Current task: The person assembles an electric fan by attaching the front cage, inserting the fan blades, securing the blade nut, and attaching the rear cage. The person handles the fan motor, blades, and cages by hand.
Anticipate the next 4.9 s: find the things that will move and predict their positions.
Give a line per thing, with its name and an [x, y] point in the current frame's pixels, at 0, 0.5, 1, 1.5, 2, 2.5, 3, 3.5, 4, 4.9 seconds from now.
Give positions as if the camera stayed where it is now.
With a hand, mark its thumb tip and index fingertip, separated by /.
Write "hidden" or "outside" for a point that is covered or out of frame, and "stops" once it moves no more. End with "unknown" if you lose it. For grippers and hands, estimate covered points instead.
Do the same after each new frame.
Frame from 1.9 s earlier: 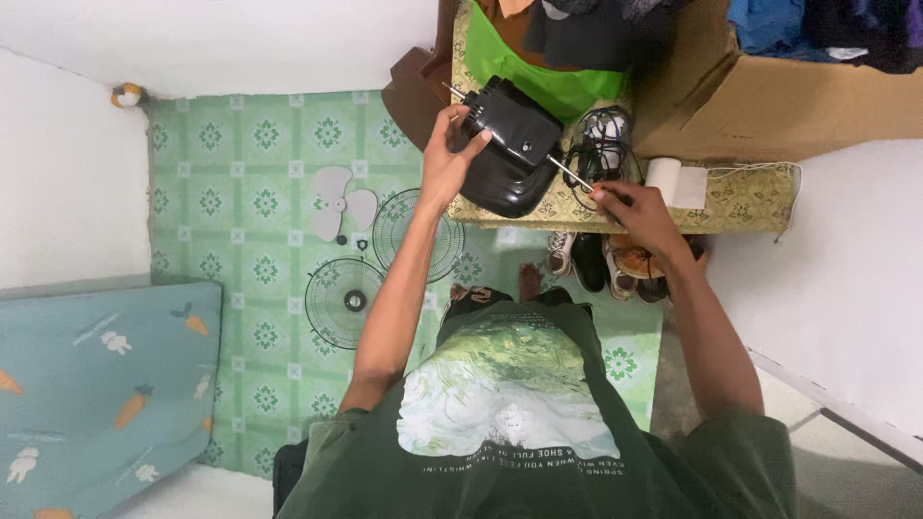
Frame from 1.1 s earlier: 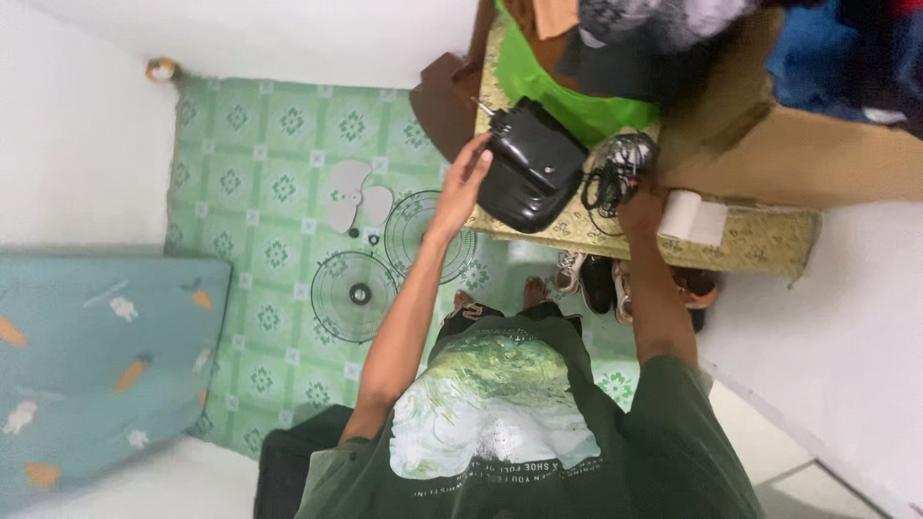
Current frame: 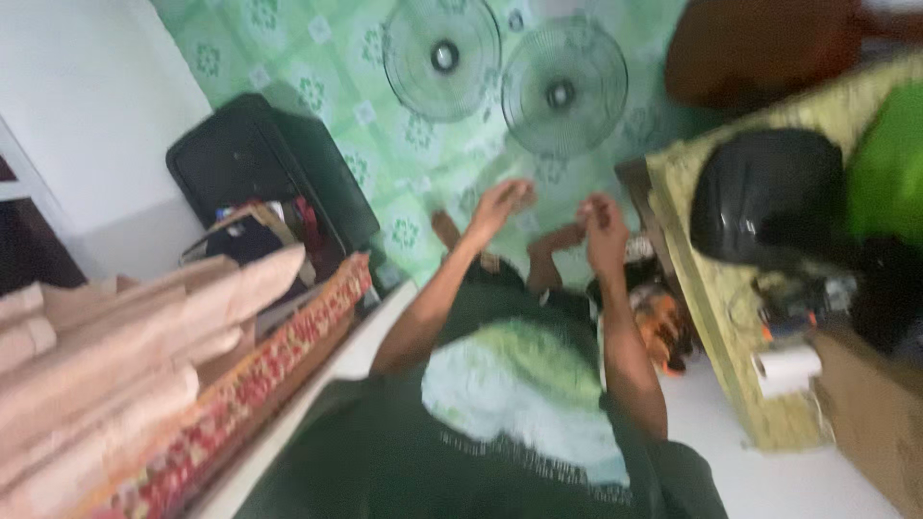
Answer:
black fan motor and base: [800, 209] [800, 209] [800, 209] [800, 209] [800, 209] [800, 209] [800, 209] [800, 209] [783, 227] [769, 235]
small black oscillation knob: [484, 142] [484, 142] [484, 142] [474, 142] [485, 144] [536, 170] [665, 252] [815, 343] [874, 367] [851, 320]
left hand: [523, 183]/[532, 179] [462, 185]/[469, 185] [448, 168]/[452, 166] [432, 170]/[431, 163] [448, 201]/[447, 195] [491, 231]/[490, 219] [524, 244]/[529, 231] [652, 287]/[661, 274] [838, 320]/[849, 261] [880, 335]/[858, 254]
right hand: [588, 206]/[591, 196] [502, 163]/[501, 162] [481, 141]/[481, 137] [464, 138]/[469, 133] [481, 136]/[482, 134] [529, 167]/[541, 150] [651, 266]/[697, 262] [811, 369]/[845, 368] [882, 370]/[912, 372] [870, 344]/[892, 341]

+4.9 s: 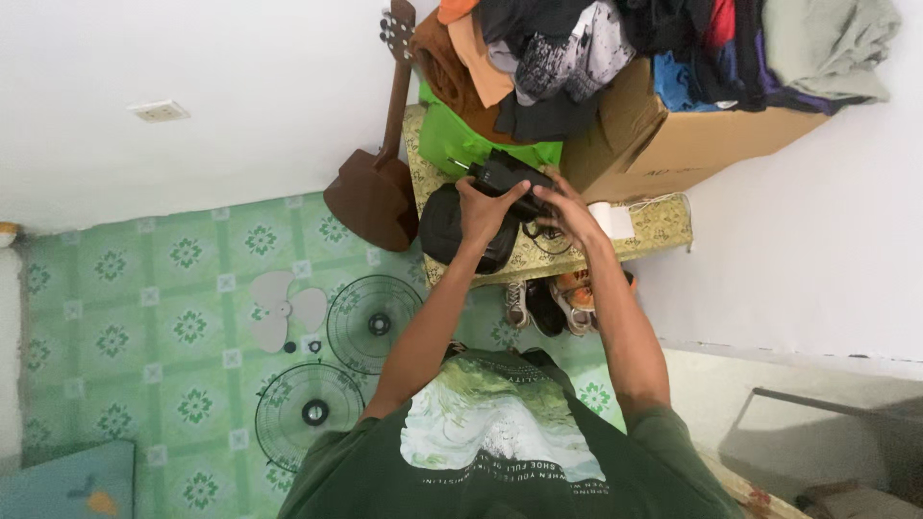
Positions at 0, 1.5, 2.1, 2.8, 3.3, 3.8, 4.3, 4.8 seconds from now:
black fan motor and base: [487, 205] [468, 207] [470, 212] [471, 210] [474, 203] [476, 205] [473, 211] [464, 208]
small black oscillation knob: [534, 186] [508, 195] [506, 200] [505, 193] [505, 174] [502, 166] stops
left hand: [523, 183]/[470, 177] [503, 199]/[446, 181] [506, 206]/[448, 185] [441, 193]/[431, 183] [453, 206]/[436, 202] [448, 217]/[431, 210] [404, 195]/[405, 182] [441, 187]/[431, 175]
right hand: [536, 188]/[550, 168] [519, 188]/[515, 168] [516, 195]/[512, 171] [523, 177]/[508, 165] [518, 152]/[499, 145] [528, 151]/[504, 156] [517, 205]/[504, 197] [506, 180]/[490, 182]

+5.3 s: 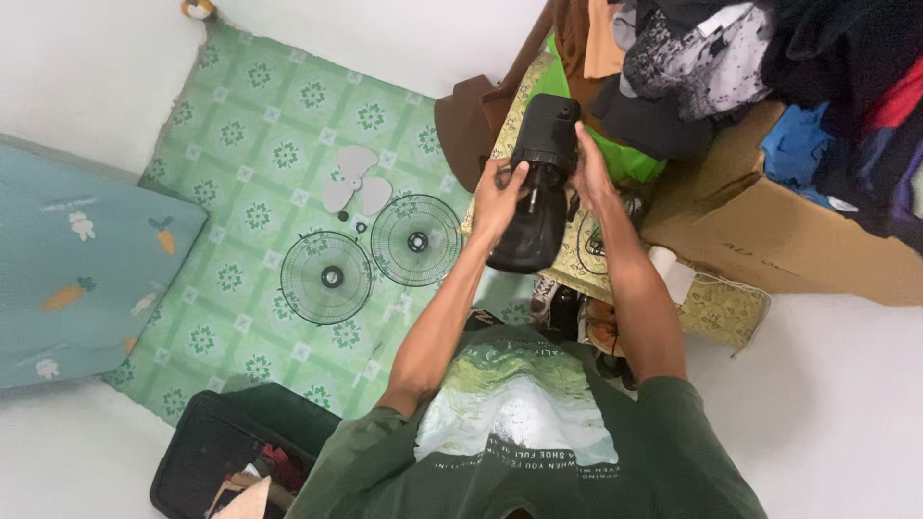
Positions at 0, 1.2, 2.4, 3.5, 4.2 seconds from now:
black fan motor and base: [537, 185] [567, 206] stops
rear wire fan cage: [417, 241] [417, 241] [417, 241] [400, 279] [413, 281]
left hand: [522, 165]/[516, 162] [408, 290]/[414, 284] [368, 317]/[369, 314] [377, 348]/[376, 344] [256, 310]/[309, 286]
right hand: [581, 126]/[570, 129] [534, 251]/[531, 256] [400, 293]/[403, 293] [407, 300]/[406, 300] [465, 326]/[462, 317]

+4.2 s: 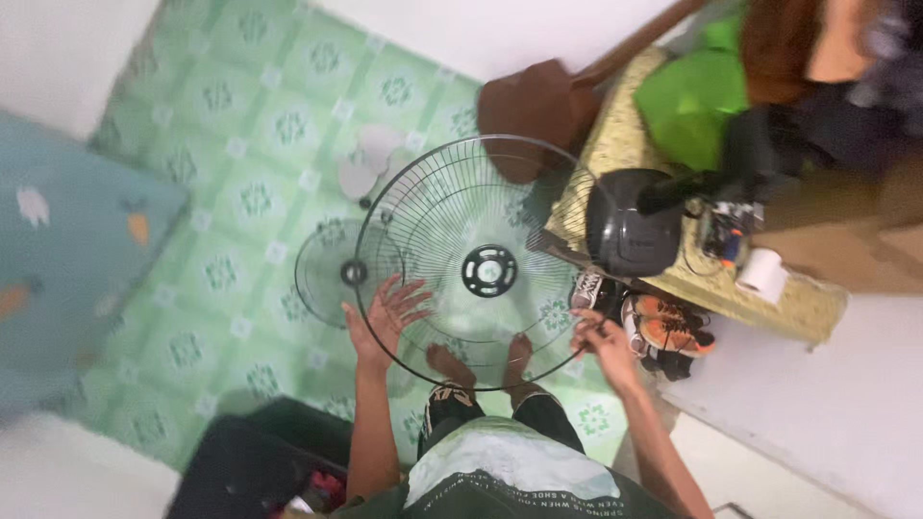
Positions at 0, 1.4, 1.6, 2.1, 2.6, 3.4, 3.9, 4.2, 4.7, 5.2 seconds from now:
rear wire fan cage: [487, 268] [627, 264] [630, 277] [662, 285] [723, 297] [762, 212] [774, 192] [777, 194] stops
left hand: [342, 305]/[399, 274] [478, 250]/[499, 225] [511, 269]/[516, 214] [535, 262]/[544, 187] [567, 250]/[589, 223] [624, 214]/[627, 205] [624, 191]/[627, 181] [622, 187]/[624, 179] [617, 184]/[619, 176] [613, 181]/[614, 174]
right hand: [584, 327]/[576, 315] [804, 324]/[823, 311] [780, 322]/[796, 316] [779, 350]/[820, 351] [875, 362]/[881, 370] outside outside outside [910, 200]/outside [756, 220]/[759, 199]

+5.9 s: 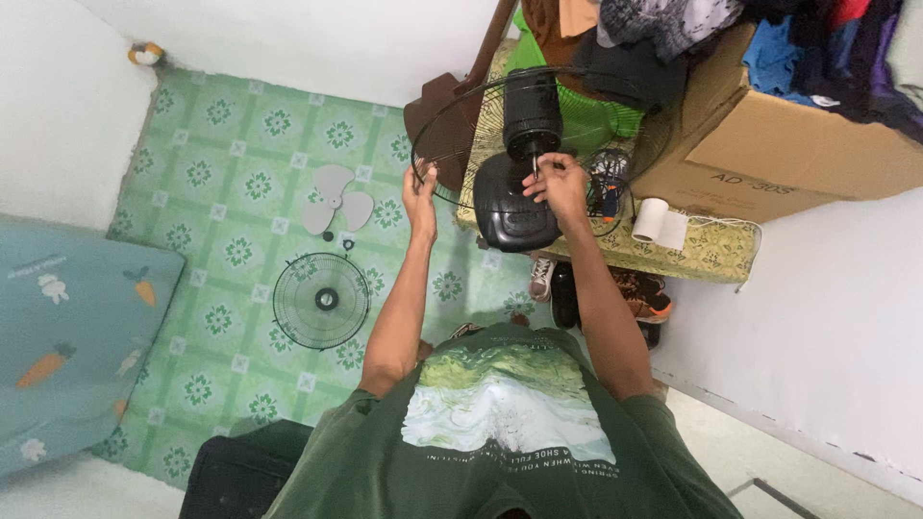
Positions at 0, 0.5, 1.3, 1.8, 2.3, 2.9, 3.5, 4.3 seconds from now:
rear wire fan cage: [538, 147] [641, 247] stops
black ring lock nut: [348, 244] [348, 244] [348, 244] [348, 244] [348, 244] [348, 244] [325, 296] [302, 276]
left hand: [431, 171]/[423, 160] [429, 189]/[413, 175] [417, 328]/[422, 323] [403, 383]/[403, 378] [388, 357]/[381, 355] [397, 353]/[395, 351] [375, 338]/[373, 335] [423, 368]/[422, 363]
right hand: [543, 157]/[540, 157] [559, 189]/[555, 190] [491, 303]/[489, 300] [465, 334]/[460, 329] [429, 307]/[426, 304] [389, 306]/[386, 302] [382, 309]/[369, 302] [383, 302]/[384, 292]

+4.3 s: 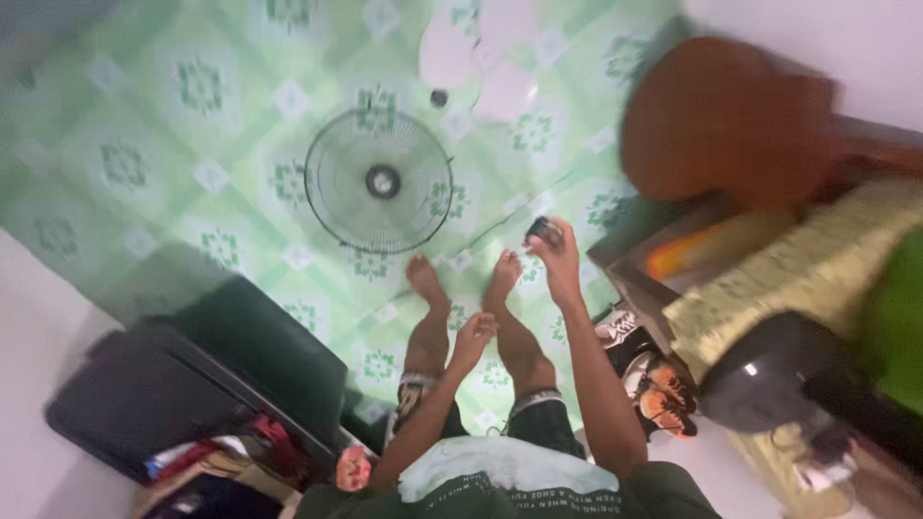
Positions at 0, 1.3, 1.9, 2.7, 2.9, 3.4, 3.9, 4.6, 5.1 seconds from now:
black fan motor and base: [800, 386] [800, 386] [800, 386] [800, 386] [800, 386] [800, 386] [800, 386] [812, 411] [811, 409]
black ring lock nut: [542, 232] hidden hidden outside outside outside outside outside outside
left hand: [494, 330]/[495, 318] [662, 502]/[674, 487] outside outside outside outside outside outside outside
right hand: [535, 242]/[544, 220] outside outside outside outside outside outside outside outside

